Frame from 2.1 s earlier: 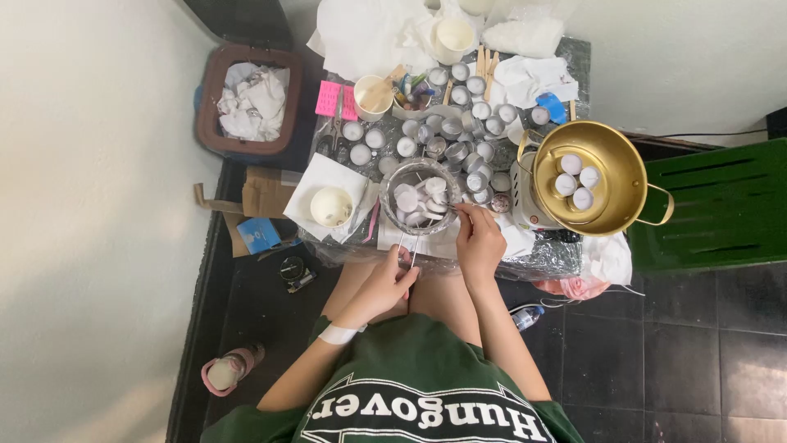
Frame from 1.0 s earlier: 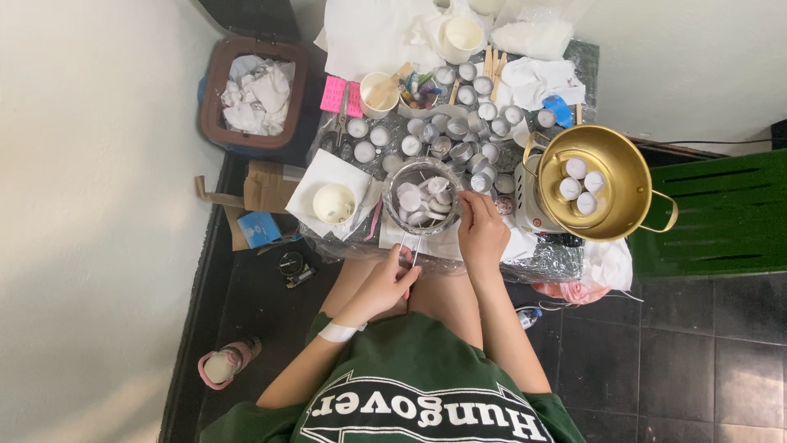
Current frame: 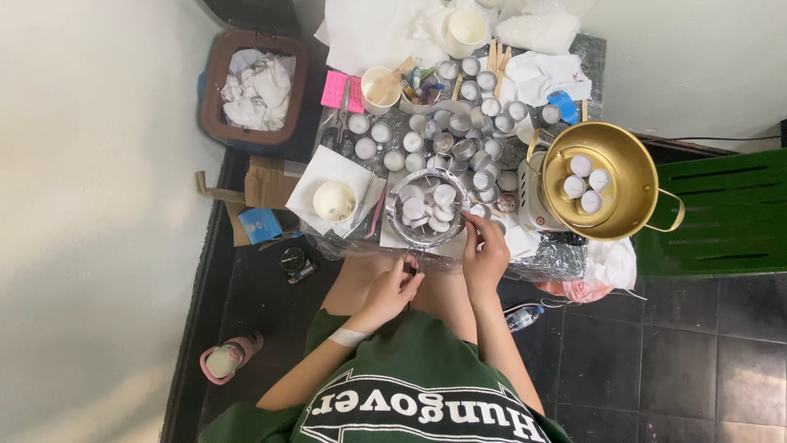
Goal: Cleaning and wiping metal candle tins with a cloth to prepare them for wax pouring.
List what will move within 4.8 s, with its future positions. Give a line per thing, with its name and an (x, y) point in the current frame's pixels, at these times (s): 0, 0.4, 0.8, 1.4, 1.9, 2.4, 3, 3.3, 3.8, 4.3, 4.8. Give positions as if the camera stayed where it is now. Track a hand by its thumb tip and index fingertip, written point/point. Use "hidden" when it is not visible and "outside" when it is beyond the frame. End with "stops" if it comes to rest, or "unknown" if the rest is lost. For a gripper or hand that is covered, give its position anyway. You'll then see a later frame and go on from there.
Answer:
metal tweezers: (457, 210) (457, 213) (466, 220) (425, 187) (419, 189) (433, 199) (485, 220) (485, 237) (460, 232) stops
left hand: (421, 277)/(413, 267) (421, 278)/(413, 268) (418, 277)/(410, 267) (415, 276)/(407, 266) (415, 274)/(406, 264) (413, 270)/(404, 261) (411, 266)/(403, 260) (411, 268)/(404, 261) (418, 272)/(417, 266) (416, 263)/(416, 252) (395, 247)/(413, 259)
right hand: (468, 223)/(469, 215) (467, 225)/(467, 217) (475, 229)/(476, 222) (432, 193)/(430, 190) (428, 195)/(426, 192) (447, 203)/(444, 198) (497, 229)/(499, 220) (491, 244)/(493, 236) (468, 246)/(471, 236) (481, 246)/(486, 246) (486, 252)/(481, 254)

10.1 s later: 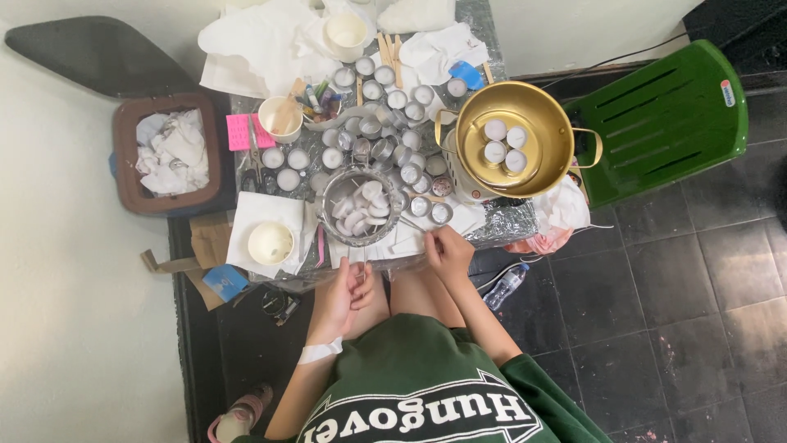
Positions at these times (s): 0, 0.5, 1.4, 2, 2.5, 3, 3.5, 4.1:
left hand: (343, 258)/(370, 275) (341, 268)/(356, 263) (363, 272)/(370, 266) (364, 271)/(372, 269) (363, 270)/(371, 268) (368, 274)/(373, 271) (365, 272)/(372, 271) (358, 270)/(364, 269)
right hand: (428, 232)/(433, 238) (475, 223)/(479, 222) (511, 206)/(530, 198) (509, 205)/(528, 195) (509, 205)/(523, 200) (509, 205)/(525, 199) (524, 207)/(534, 196) (514, 221)/(531, 212)

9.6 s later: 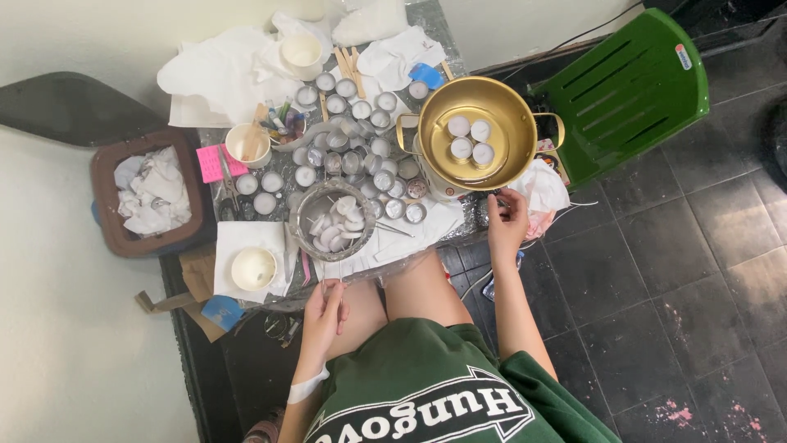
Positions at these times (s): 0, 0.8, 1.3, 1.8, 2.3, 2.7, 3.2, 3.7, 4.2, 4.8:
metal mesh strainer with wax discs: (334, 221) (334, 221) (332, 221) (351, 221) (336, 226) stops
wooden craft stick: (408, 201) (408, 201) (408, 201) (408, 201) (408, 201) (408, 201) (415, 202) (402, 202) (403, 207) (441, 208)
left hand: (338, 286)/(345, 287) (338, 287)/(345, 287) (338, 286)/(345, 286) (368, 292)/(366, 283) (315, 288)/(303, 282) (319, 283)/(308, 275) (343, 300)/(347, 293) (341, 301)/(340, 293) (341, 300)/(339, 295) (358, 301)/(365, 293)
right hand: (490, 198)/(501, 191) (485, 200)/(498, 192) (484, 200)/(498, 192) (430, 246)/(435, 238) (395, 243)/(396, 233) (423, 221)/(423, 215) (423, 208)/(423, 205) (414, 205)/(420, 204) (420, 211)/(426, 208) (472, 221)/(467, 216)

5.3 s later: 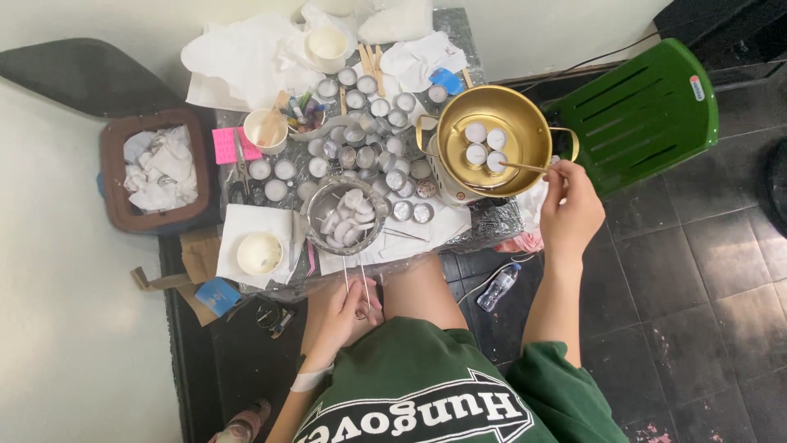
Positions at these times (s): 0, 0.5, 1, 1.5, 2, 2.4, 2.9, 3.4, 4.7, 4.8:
wooden craft stick: (524, 166) (515, 158) (509, 150) (489, 151) (494, 130) (495, 130) (517, 131) (511, 134) (518, 161) (519, 156)
right hand: (554, 168)/(557, 166) (536, 153)/(537, 150) (532, 146)/(533, 143) (506, 144)/(507, 145) (516, 121)/(516, 121) (515, 119)/(514, 121) (538, 122)/(536, 121) (533, 124)/(533, 124) (543, 161)/(545, 158) (543, 157)/(545, 156)

